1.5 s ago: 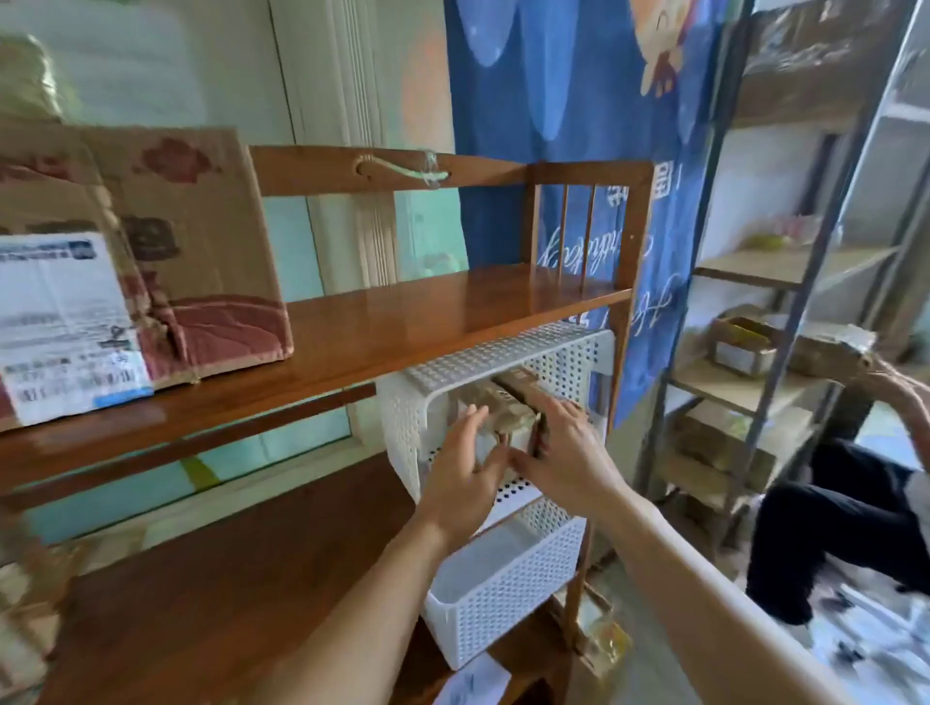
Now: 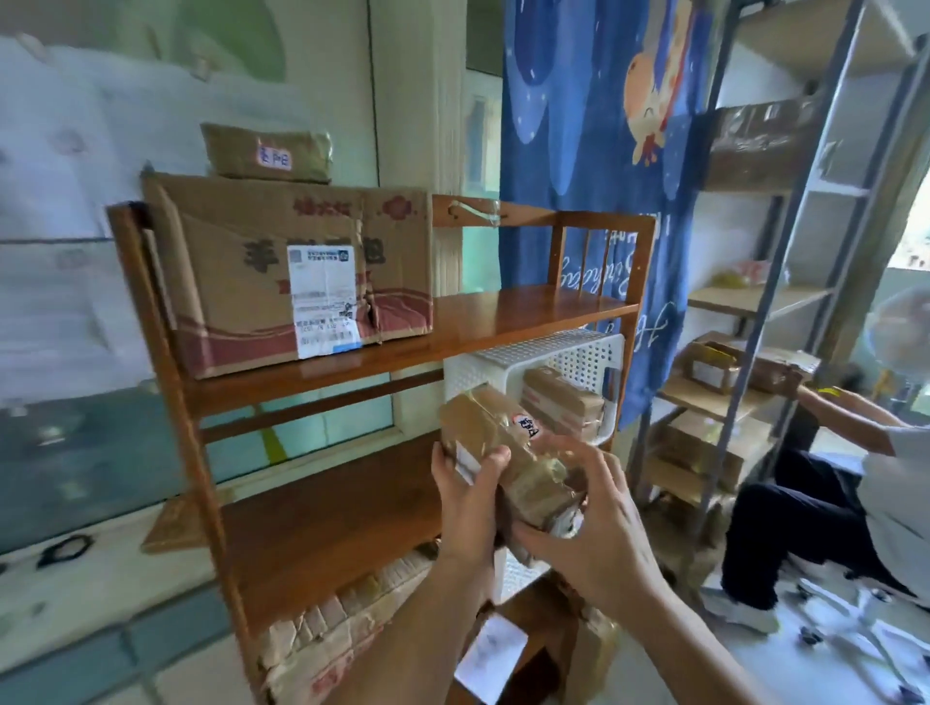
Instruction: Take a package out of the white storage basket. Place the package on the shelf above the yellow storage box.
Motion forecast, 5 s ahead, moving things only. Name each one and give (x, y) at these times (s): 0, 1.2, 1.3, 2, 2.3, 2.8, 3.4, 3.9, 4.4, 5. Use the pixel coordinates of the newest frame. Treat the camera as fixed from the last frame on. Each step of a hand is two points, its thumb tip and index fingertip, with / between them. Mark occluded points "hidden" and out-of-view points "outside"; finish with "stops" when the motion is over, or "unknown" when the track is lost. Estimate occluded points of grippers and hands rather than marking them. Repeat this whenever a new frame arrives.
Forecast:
crumpled taped cardboard package: (509, 458) outside outside outside outside outside hidden hidden hidden hidden

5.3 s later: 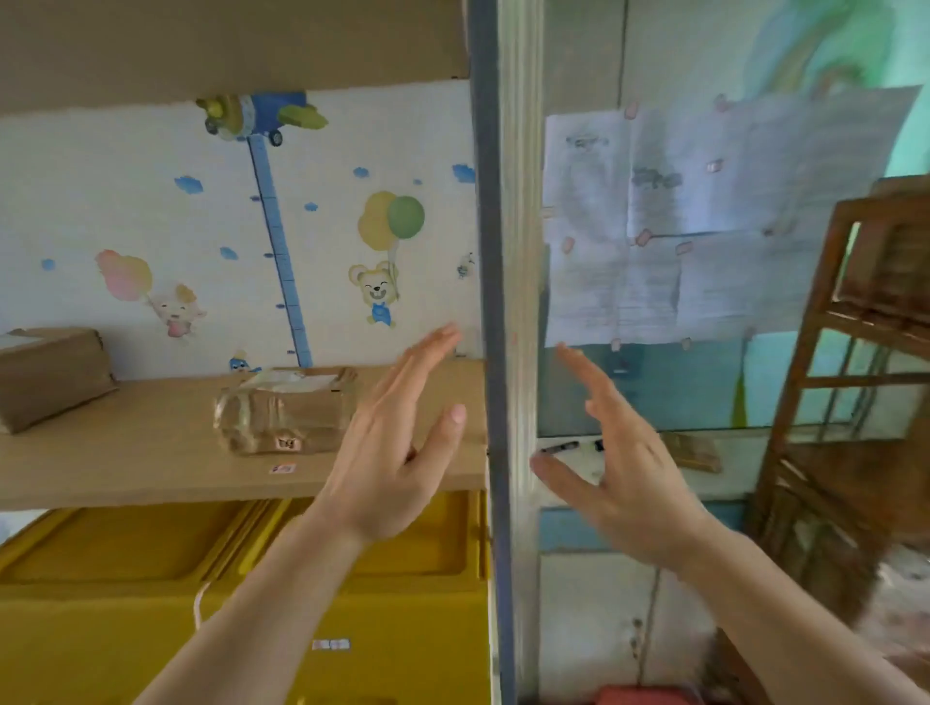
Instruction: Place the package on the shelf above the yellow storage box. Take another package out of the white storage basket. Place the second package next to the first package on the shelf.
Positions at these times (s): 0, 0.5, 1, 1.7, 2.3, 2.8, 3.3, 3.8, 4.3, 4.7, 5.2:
flat cardboard package with red-printed tape: hidden outside outside outside outside outside outside (865, 413) (850, 404) (838, 399) (519, 438)
left hand: (464, 398)/(456, 327) outside outside outside outside outside outside (809, 437)/(751, 363) (775, 415)/(721, 353) (714, 398)/(703, 379) (390, 454)/(440, 429)
right hand: (530, 456)/(560, 341) outside outside outside outside outside outside outside outside outside/(912, 361) (641, 393)/(608, 400)

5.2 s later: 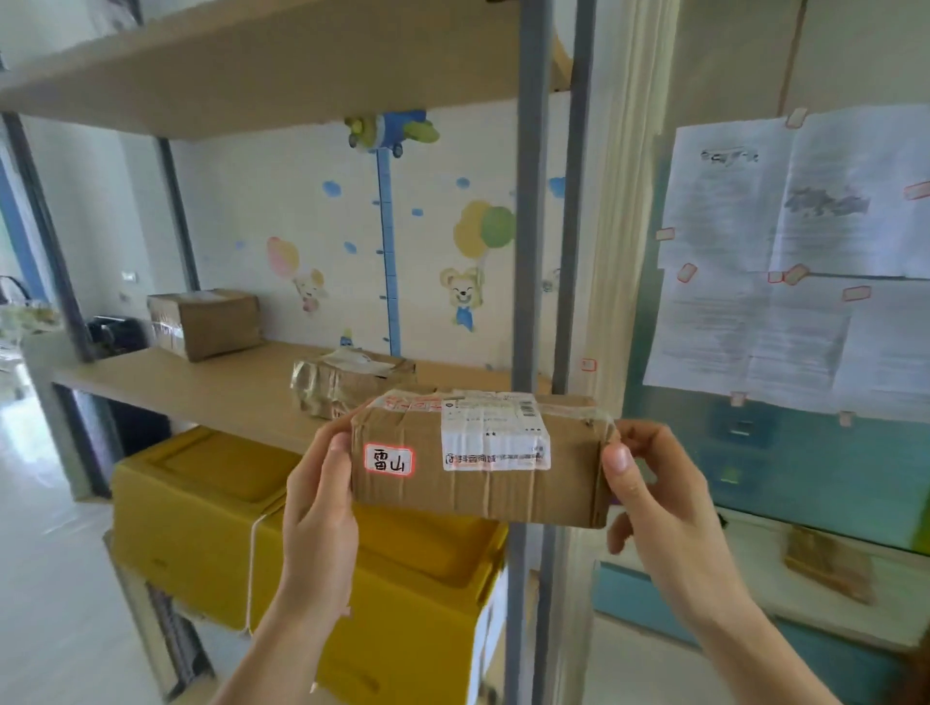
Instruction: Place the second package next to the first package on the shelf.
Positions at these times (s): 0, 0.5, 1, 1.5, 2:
flat cardboard package with red-printed tape: (482, 456) (399, 343) (424, 337) (432, 390) (432, 401)
left hand: (346, 435)/(393, 424) (339, 322)/(356, 311) (371, 334)/(386, 314) (383, 364)/(399, 362) (384, 396)/(398, 380)
right hand: (611, 441)/(596, 443) (456, 344)/(474, 318) (471, 330)/(471, 314) (494, 382)/(483, 362) (471, 402)/(486, 392)

